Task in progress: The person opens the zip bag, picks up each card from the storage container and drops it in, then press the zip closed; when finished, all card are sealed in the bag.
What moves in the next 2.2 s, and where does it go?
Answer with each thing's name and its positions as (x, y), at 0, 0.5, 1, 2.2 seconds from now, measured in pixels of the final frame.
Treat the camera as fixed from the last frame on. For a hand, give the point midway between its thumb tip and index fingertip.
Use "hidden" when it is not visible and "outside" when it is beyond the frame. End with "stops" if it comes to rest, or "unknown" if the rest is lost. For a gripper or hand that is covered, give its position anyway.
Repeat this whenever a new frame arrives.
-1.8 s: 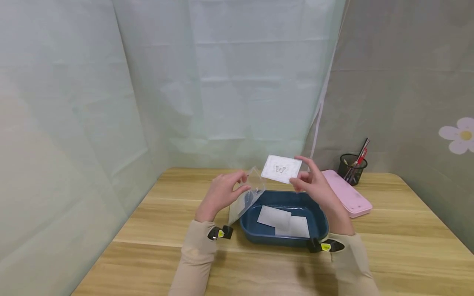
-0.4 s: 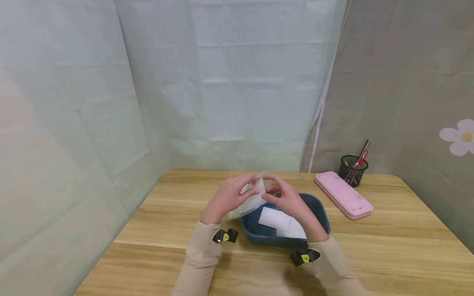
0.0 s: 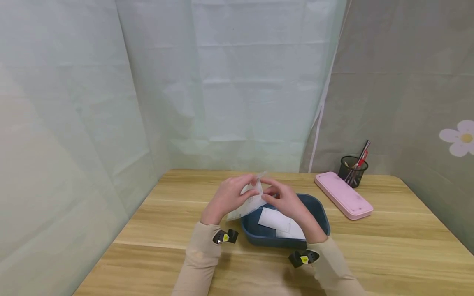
right hand: (252, 189) (254, 191) (253, 194) (266, 216)

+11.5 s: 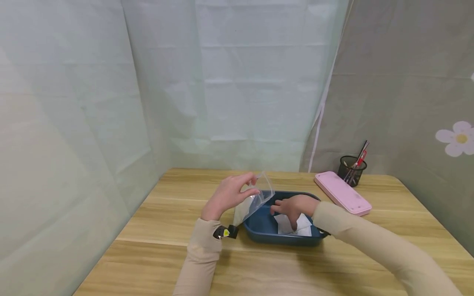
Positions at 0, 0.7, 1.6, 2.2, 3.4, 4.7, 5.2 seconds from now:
white paper card: (292, 224) (297, 223) (273, 202) (280, 177) (269, 185) (255, 198) (251, 205)
right hand: (275, 224) (277, 219) (273, 194) (287, 178) (271, 178) (256, 189) (256, 195)

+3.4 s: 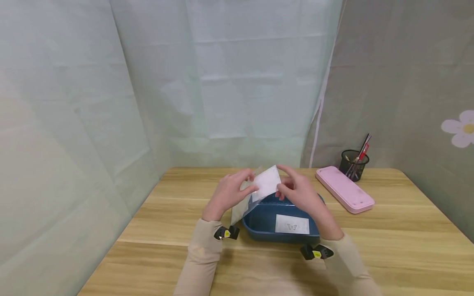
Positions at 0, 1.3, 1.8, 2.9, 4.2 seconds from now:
white paper card: (266, 183) (252, 196) (249, 205) hidden hidden
left hand: (248, 186) (248, 186) (248, 187) (236, 181) (238, 184)
right hand: (269, 176) (254, 188) (253, 194) (269, 218) (272, 208)

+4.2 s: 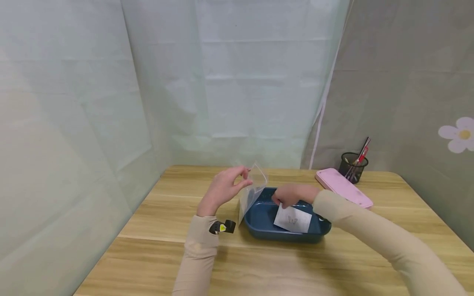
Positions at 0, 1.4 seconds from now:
white card with butterfly print: (293, 219) (275, 188)
right hand: (274, 207) (272, 177)

